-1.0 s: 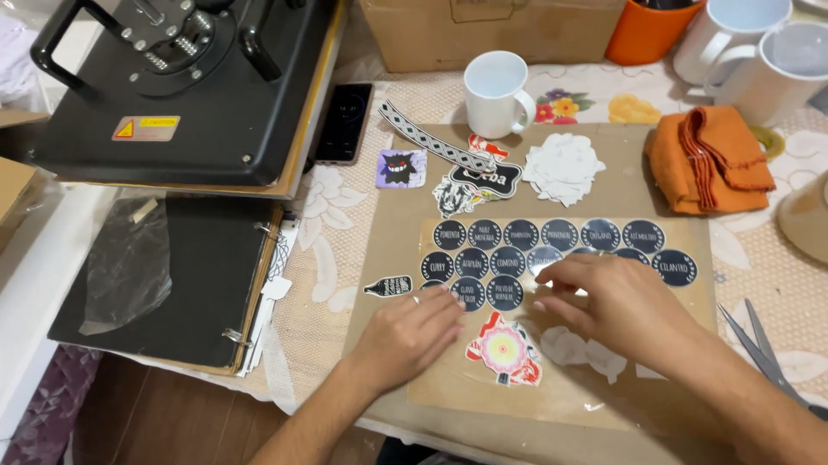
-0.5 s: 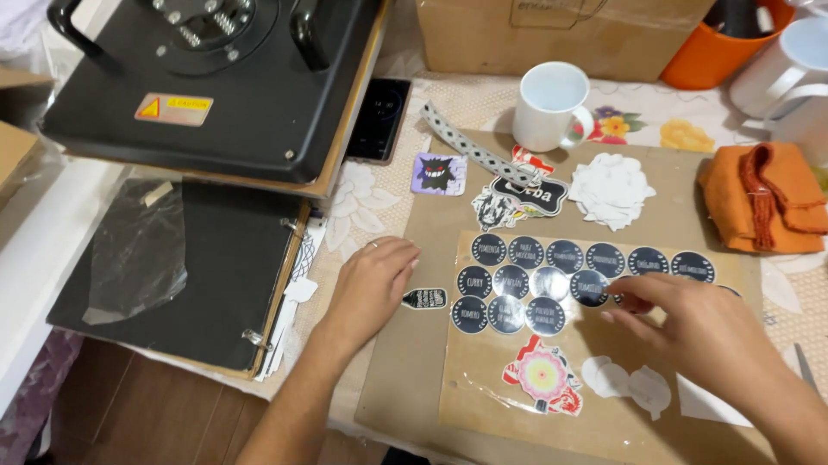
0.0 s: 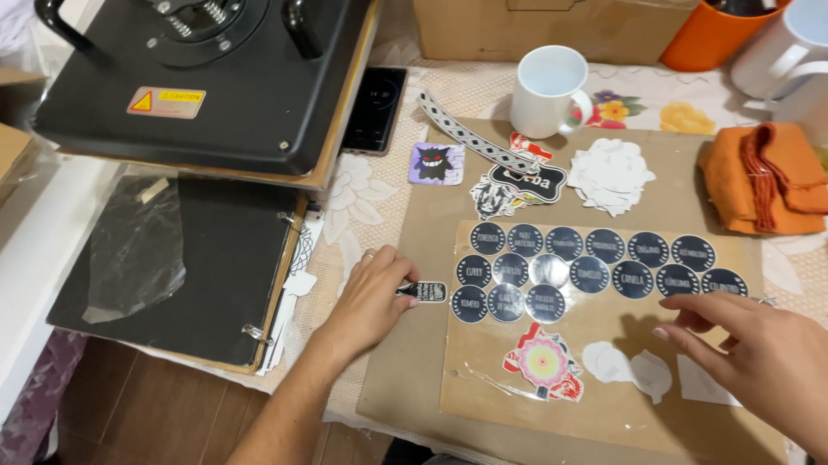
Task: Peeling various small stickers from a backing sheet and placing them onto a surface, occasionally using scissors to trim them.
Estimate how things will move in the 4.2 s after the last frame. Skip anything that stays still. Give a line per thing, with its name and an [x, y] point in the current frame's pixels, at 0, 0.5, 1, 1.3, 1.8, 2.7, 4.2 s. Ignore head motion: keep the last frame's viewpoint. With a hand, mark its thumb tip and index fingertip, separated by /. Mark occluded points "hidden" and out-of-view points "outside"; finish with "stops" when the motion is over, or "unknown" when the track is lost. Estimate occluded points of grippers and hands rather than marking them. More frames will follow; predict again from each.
black bottle-shaped sticker: [424, 292] [458, 231] [499, 179] [512, 182] stops
left hand: [416, 304]/[415, 284] [446, 241]/[448, 231] [486, 178]/[486, 166] [576, 221]/[574, 213] [647, 356]/[632, 344] [740, 350]/[769, 285] [826, 270]/outside
right hand: [666, 333]/[668, 308] [730, 289]/[731, 281] [716, 300]/[718, 285] [758, 279]/[795, 254] [684, 286]/[728, 261] outside [825, 263]/outside

